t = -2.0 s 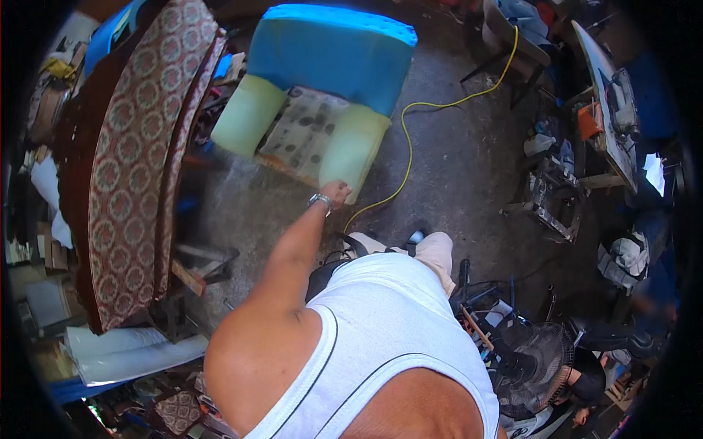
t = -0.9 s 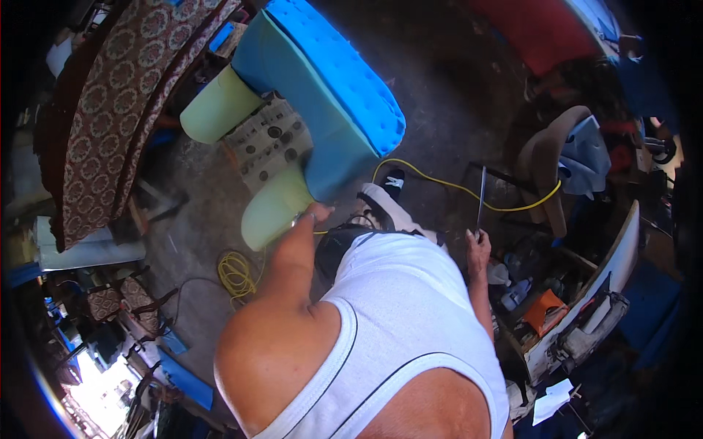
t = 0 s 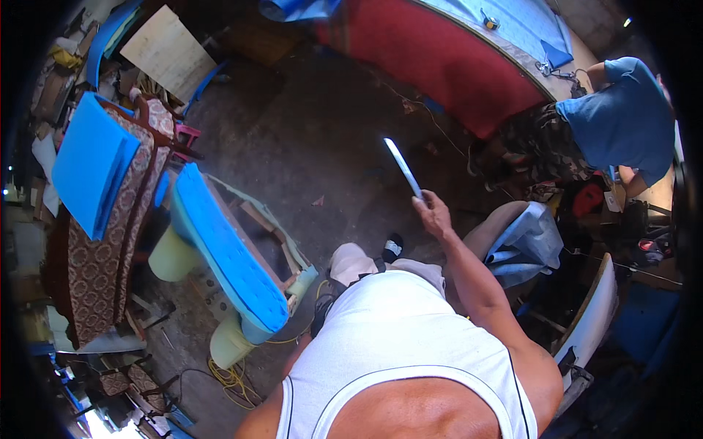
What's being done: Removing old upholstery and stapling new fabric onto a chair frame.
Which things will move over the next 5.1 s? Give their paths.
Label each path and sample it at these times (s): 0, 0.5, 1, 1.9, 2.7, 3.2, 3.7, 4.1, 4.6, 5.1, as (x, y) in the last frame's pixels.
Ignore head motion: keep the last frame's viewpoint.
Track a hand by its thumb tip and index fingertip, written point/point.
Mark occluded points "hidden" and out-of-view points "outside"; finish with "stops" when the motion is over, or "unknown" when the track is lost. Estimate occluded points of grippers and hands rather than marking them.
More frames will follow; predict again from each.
long metal blade: (404, 170) (423, 132) (397, 52) outside hidden hidden hidden hidden hidden hidden
yellow air hose: (233, 379) (233, 379) (233, 379) (233, 379) (233, 379) (233, 379) (233, 379) (233, 379) (339, 372) (359, 419)
left hand: (294, 296)/(292, 291) (325, 217)/(325, 221) (279, 130)/(277, 137) (304, 127)/(305, 135) (379, 99)/(387, 103) (388, 116)/(392, 123) (435, 161)/(438, 167) (445, 278)/(453, 286) (452, 307)/(464, 314) (515, 307)/(516, 300)
right hand: (416, 200)/(422, 194) (427, 152)/(425, 162) (405, 68)/(402, 75) outside outside (247, 15)/(238, 17) (320, 85)/(321, 93) (298, 162)/(298, 160) (335, 287)/(327, 286) (332, 309)/(326, 303)

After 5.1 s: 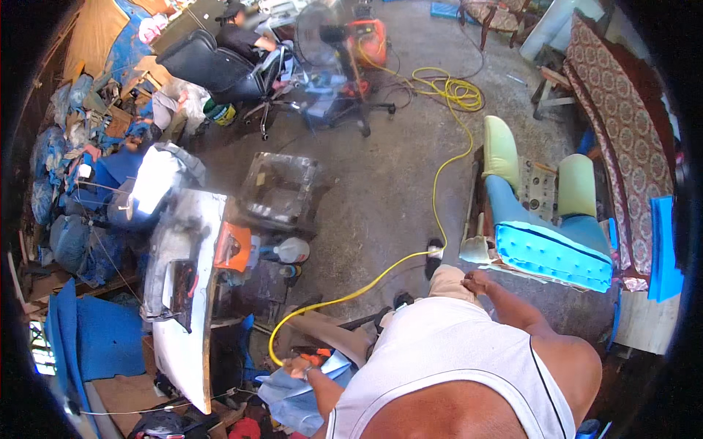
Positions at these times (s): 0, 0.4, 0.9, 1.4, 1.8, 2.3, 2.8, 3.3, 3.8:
orange pneumatic staple gun: (311, 360) (281, 337) (321, 132) (416, 32) (478, 59) (509, 63) (527, 55) (538, 70) (537, 97)
yellow air hose: (423, 252) (409, 192) (411, 134) (434, 92) (474, 60) (497, 49) (525, 87) (495, 72) (491, 116)
left hand: (287, 356)/(289, 360) (226, 337)/(236, 344) (286, 124)/(289, 125) (421, 42)/(416, 43) (473, 52)/(470, 49) (502, 43)/(503, 45) (504, 28)/(508, 36) (522, 36)/(524, 43) (551, 73)/(552, 79)
right hand: (461, 283)/(466, 280) (453, 221)/(456, 222) (425, 121)/(424, 120) (470, 79)/(472, 84) (481, 62)/(478, 71) (511, 72)/(501, 85) (526, 65)/(516, 71) (534, 75)/(528, 82) (535, 86)/(532, 95)

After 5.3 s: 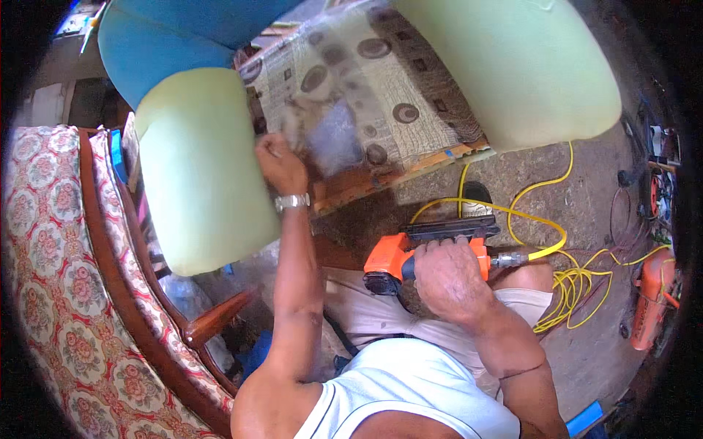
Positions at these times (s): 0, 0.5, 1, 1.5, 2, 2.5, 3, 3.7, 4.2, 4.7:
orange pneumatic staple gun: (423, 254) (400, 278) (403, 277) (397, 277) (404, 274) (410, 271) (408, 273) (406, 281) (396, 275) (433, 274)
yellow air hose: (527, 217) (515, 226) (516, 219) (510, 207) (515, 211) (517, 216) (516, 211) (515, 213) (508, 203) (511, 212)
beige circle-patterned fabric: (351, 93) (347, 89) (348, 99) (342, 99) (354, 112) (355, 115) (349, 95) (352, 104) (352, 106) (359, 111)
left hand: (287, 137)/(275, 136) (261, 126)/(257, 122) (379, 149)/(373, 151) (354, 136)/(354, 133) (393, 190)/(388, 181) (374, 178)/(370, 161) (389, 101)/(380, 104) (403, 116)/(408, 123) (391, 139)/(393, 149) (471, 225)/(470, 216)
right hand: (421, 280)/(429, 261) (399, 296)/(406, 279) (413, 289)/(416, 279) (418, 279)/(421, 276) (412, 286)/(416, 281) (412, 287)/(415, 280) (412, 285)/(415, 279) (408, 288)/(413, 283) (417, 281)/(418, 272) (407, 260)/(398, 257)

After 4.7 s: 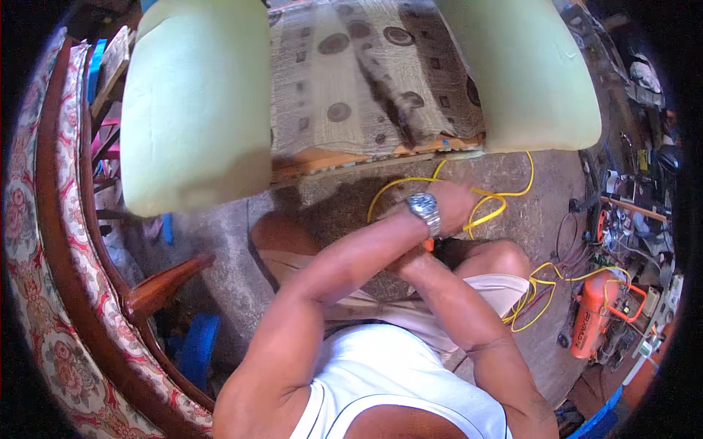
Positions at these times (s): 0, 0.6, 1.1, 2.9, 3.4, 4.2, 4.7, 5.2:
orange pneumatic staple gun: (426, 246) (374, 212) (368, 219) stops
yellow air hose: (489, 201) (474, 208) (484, 193) stops
beige circle-patterned fabric: (368, 82) (364, 79) (351, 83) (351, 77) (354, 75) (348, 81) (354, 82) (356, 84)
left hand: (457, 206)/(455, 198) (373, 146)/(360, 146) (508, 163)/(511, 144) (357, 128)/(361, 102) (372, 144)/(370, 118) (366, 137)/(368, 132) (372, 139)/(373, 135) (381, 145)/(375, 131)
right hand: (379, 241)/(369, 238) (370, 227)/(370, 221) (346, 165)/(348, 151) (381, 104)/(387, 119) (378, 120)/(388, 125) (381, 111)/(388, 129) (382, 118)/(390, 129) (390, 126)/(400, 132)

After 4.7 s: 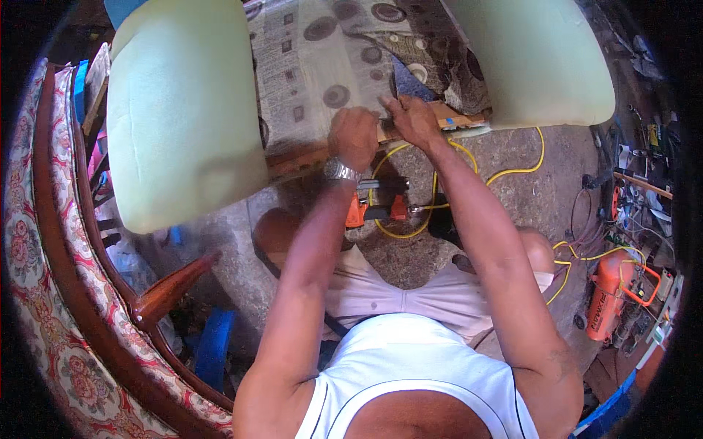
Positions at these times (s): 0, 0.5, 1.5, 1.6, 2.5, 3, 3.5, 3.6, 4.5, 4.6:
orange pneumatic staple gun: (376, 205) (376, 205) (376, 205) (376, 205) (441, 195) (449, 119) (444, 122) (444, 125) (441, 117) (441, 116)
yellow air hose: (494, 177) (494, 177) (494, 177) (494, 177) (485, 173) (450, 188) (448, 189) (448, 188) (430, 183) (428, 182)
beige circle-patterned fabric: (351, 64) (354, 66) (355, 84) (347, 89) (360, 69) (358, 74) (355, 76) (354, 76) (353, 63) (351, 65)
left hand: (373, 121)/(374, 118) (384, 128)/(376, 113) (400, 139)/(397, 112) (399, 139)/(396, 111) (397, 139)/(401, 115) (397, 143)/(400, 130) (395, 144)/(398, 132) (396, 143)/(398, 130) (354, 134)/(352, 113) (352, 130)/(352, 111)
right hand: (383, 99)/(394, 110) (393, 107)/(404, 113) (432, 142)/(438, 135) (417, 181)/(426, 169) (448, 221)/(453, 196) (442, 123)/(459, 139) (437, 131)/(457, 140) (438, 132)/(459, 143) (427, 124)/(451, 137) (427, 123)/(448, 135)

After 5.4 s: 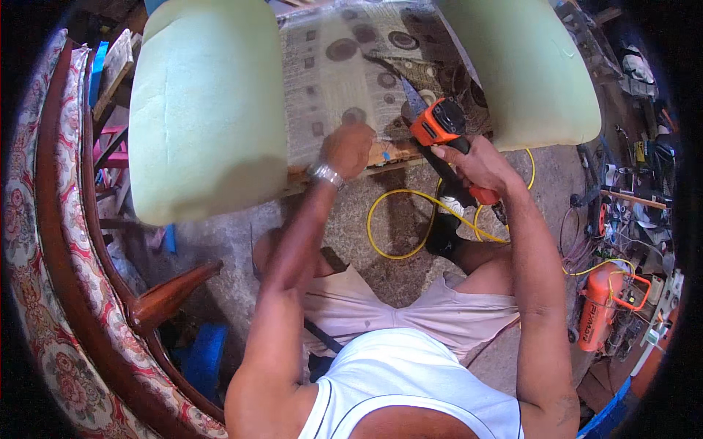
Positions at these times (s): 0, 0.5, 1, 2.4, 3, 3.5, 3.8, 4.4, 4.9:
orange pneumatic staple gun: (446, 140) (449, 142) (450, 146) (451, 145) (436, 142) (420, 137) (411, 140) (407, 141) (405, 142)
yellow air hose: (434, 201) (436, 199) (437, 201) (434, 203) (425, 200) (418, 200) (419, 200) (426, 201) (427, 202)
beige circle-patterned fabric: (366, 83) (365, 87) (368, 83) (365, 92) (362, 100) (356, 101) (353, 99) (363, 80) (364, 77)
left hand: (368, 141)/(369, 139) (367, 143)/(371, 130) (370, 144)/(374, 134) (375, 144)/(380, 138) (369, 163)/(381, 143) (368, 165)/(371, 153) (365, 164)/(364, 156) (330, 157)/(331, 142) (332, 148)/(329, 145)
right hand: (435, 150)/(450, 158) (438, 150)/(444, 152) (437, 152)/(449, 160) (442, 147)/(451, 159) (425, 146)/(442, 159) (407, 144)/(426, 156) (397, 149)/(414, 154) (392, 151)/(406, 150) (391, 157)/(401, 149)

